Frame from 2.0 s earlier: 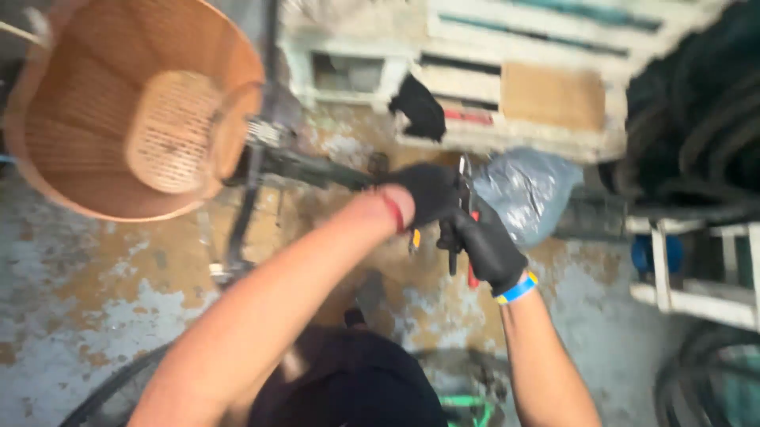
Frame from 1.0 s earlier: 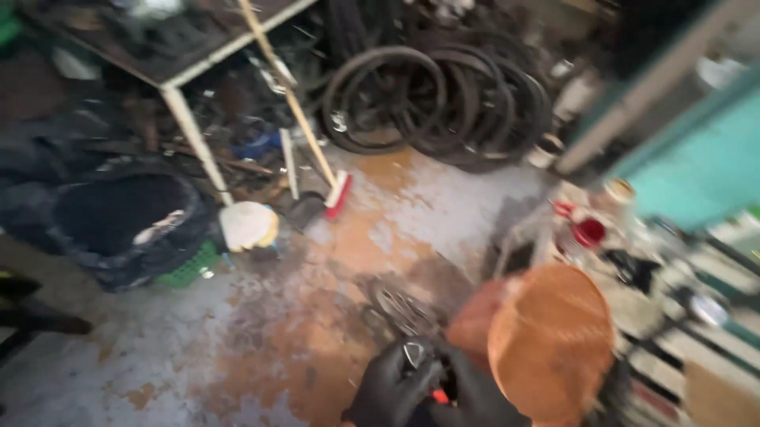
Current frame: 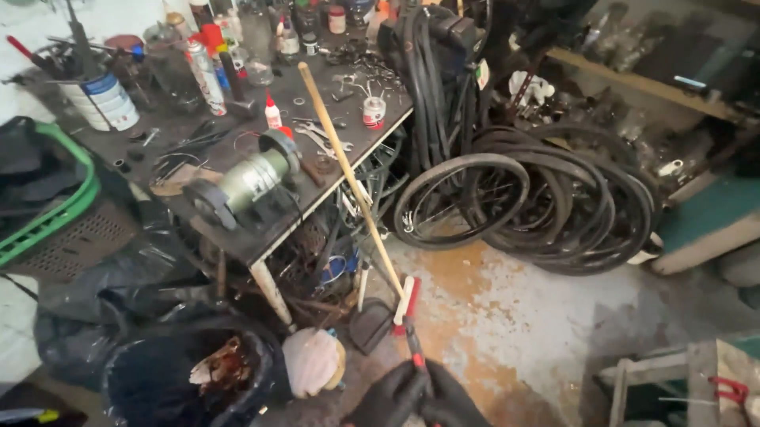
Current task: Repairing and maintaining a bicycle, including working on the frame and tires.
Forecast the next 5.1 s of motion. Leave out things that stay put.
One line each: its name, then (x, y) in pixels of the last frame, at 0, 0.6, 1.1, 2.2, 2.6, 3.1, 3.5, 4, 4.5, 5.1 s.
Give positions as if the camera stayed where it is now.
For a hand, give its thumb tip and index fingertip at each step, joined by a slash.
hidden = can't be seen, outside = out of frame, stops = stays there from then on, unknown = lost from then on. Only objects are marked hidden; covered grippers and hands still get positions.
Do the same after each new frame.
red-handled pliers: (416, 351) (365, 149) (358, 137) hidden hidden hidden hidden hidden hidden hidden
left hand: (426, 375)/(434, 375) (385, 227)/(391, 227) (405, 218)/(410, 227) outside outside outside outside outside outside outside
right hand: (415, 401)/(410, 370) (360, 157)/(368, 159) (402, 175)/(392, 177) outside outside outside outside outside outside outside

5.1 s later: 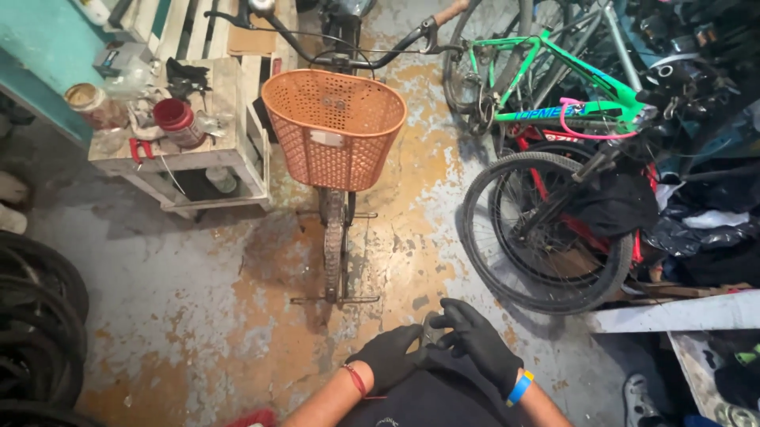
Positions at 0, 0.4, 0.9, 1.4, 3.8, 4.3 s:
left hand: (435, 349)/(429, 330) (425, 333)/(417, 290) (425, 339)/(420, 306) (428, 344)/(415, 303) (510, 191)/(500, 175) (494, 136)/(480, 123)
right hand: (449, 304)/(437, 301) (441, 316)/(442, 290) (444, 318)/(445, 295) (443, 351)/(459, 325) (525, 200)/(516, 199) (498, 121)/(493, 123)

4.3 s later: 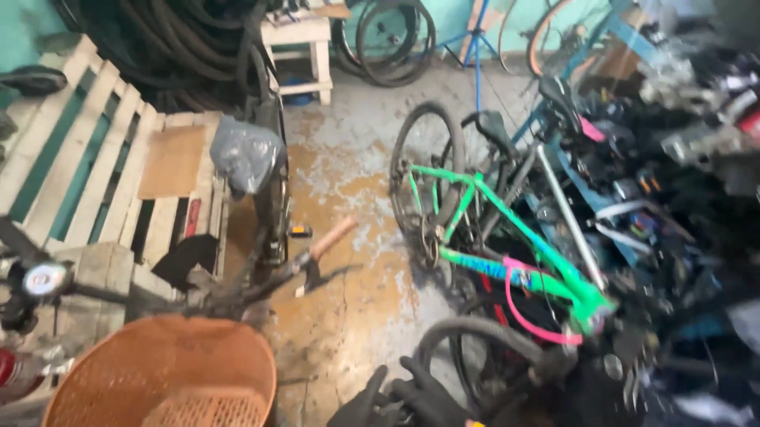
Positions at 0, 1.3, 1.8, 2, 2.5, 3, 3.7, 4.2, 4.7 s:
knobby black bicycle tire: (395, 42) (395, 42) (395, 42) (395, 42) (395, 42) (395, 42) (395, 42) (399, 40) (409, 56)
left hand: (396, 410)/(383, 370) (422, 157)/(415, 141) unknown
right hand: (395, 399)/(391, 398) (432, 137)/(428, 137) unknown

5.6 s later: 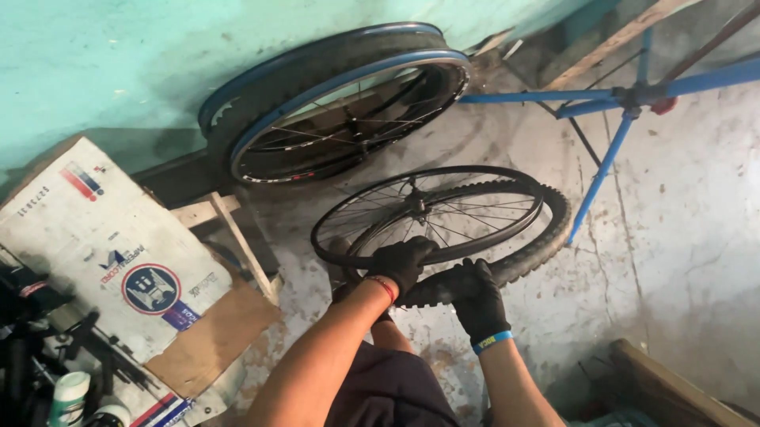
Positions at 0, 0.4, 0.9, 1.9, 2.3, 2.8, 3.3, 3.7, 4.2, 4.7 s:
knobby black bicycle tire: (457, 246) (457, 242) (444, 228) (455, 258) (456, 278) (461, 281) (451, 259) (416, 217) (403, 201) (383, 178)
black spoked wheel without tire: (419, 209) (416, 210) (381, 208) (414, 192) (413, 196) (416, 198) (425, 201) (396, 170) (390, 151) (504, 273)
left hand: (425, 260)/(435, 246) (425, 272)/(428, 258) (355, 204)/(365, 197) (394, 197)/(392, 187) (403, 198)/(392, 190) (447, 277)/(440, 256) (408, 286)/(390, 265) (351, 263)/(333, 261) (302, 426)/outside unknown
right hand: (478, 259)/(468, 257) (471, 261)/(461, 260) (448, 244)/(444, 240) (493, 276)/(484, 271) (491, 289)/(474, 286) (495, 295)/(480, 291) (464, 274)/(461, 272) (442, 213)/(425, 220) (438, 180)/(405, 182) (475, 187)/(424, 176)

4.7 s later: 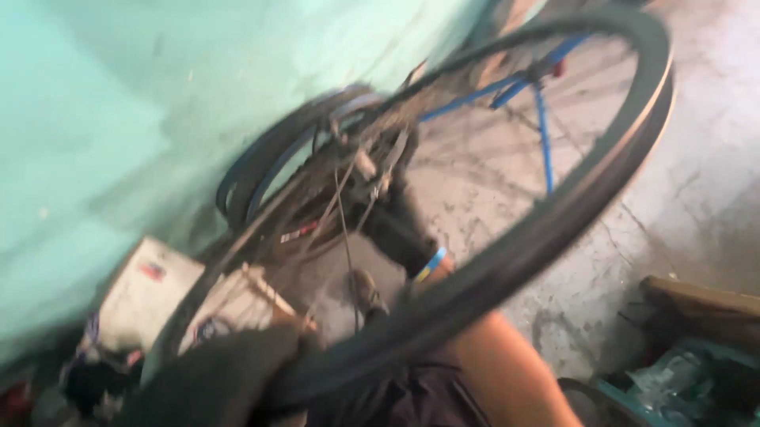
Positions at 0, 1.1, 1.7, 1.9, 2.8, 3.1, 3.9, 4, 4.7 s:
knobby black bicycle tire: (350, 184) (334, 170) stops
black spoked wheel without tire: (366, 166) (516, 262) (503, 259) (501, 259) (515, 254) (515, 252) (507, 244) (496, 242) (482, 238)
left hand: outside/(442, 410) (568, 289)/(558, 279) (557, 275)/(543, 289) (555, 275)/(542, 283) (600, 277)/(570, 289) (598, 277)/(571, 290) (611, 286)/(577, 285) (635, 291)/(606, 276) (510, 309)/(491, 298)
right hand: (400, 162)/(372, 170) (622, 316)/(589, 304) (638, 318)/(602, 325) (653, 341)/(604, 322) (645, 310)/(604, 333) (642, 319)/(599, 338) (557, 320)/(589, 297) (550, 319)/(586, 290) (490, 284)/(483, 282)

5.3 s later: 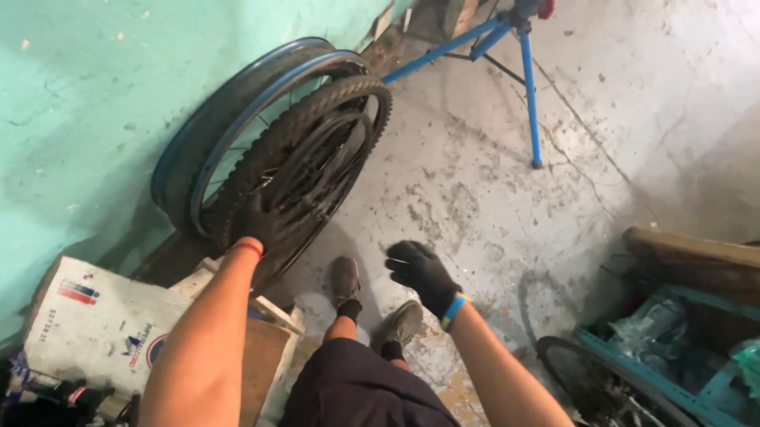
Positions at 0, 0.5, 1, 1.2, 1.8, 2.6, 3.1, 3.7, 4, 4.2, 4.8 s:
black spoked wheel without tire: (309, 199) (303, 178) (303, 178) (303, 178) (303, 178) (303, 178) hidden hidden hidden hidden hidden
rusty spoked wheel without tire: hidden hidden hidden outside outside outside outside outside outside outside (706, 63)
left hand: (275, 204)/(270, 199) (331, 222)/(324, 199) (497, 334)/(492, 327) (545, 281)/(532, 282) (747, 201)/(734, 184) outside outside outside outside outside outside
right hand: (398, 241)/(393, 243) (350, 219)/(352, 206) (545, 314)/(535, 299) (623, 317)/(608, 300) outside outside outside outside outside outside outside

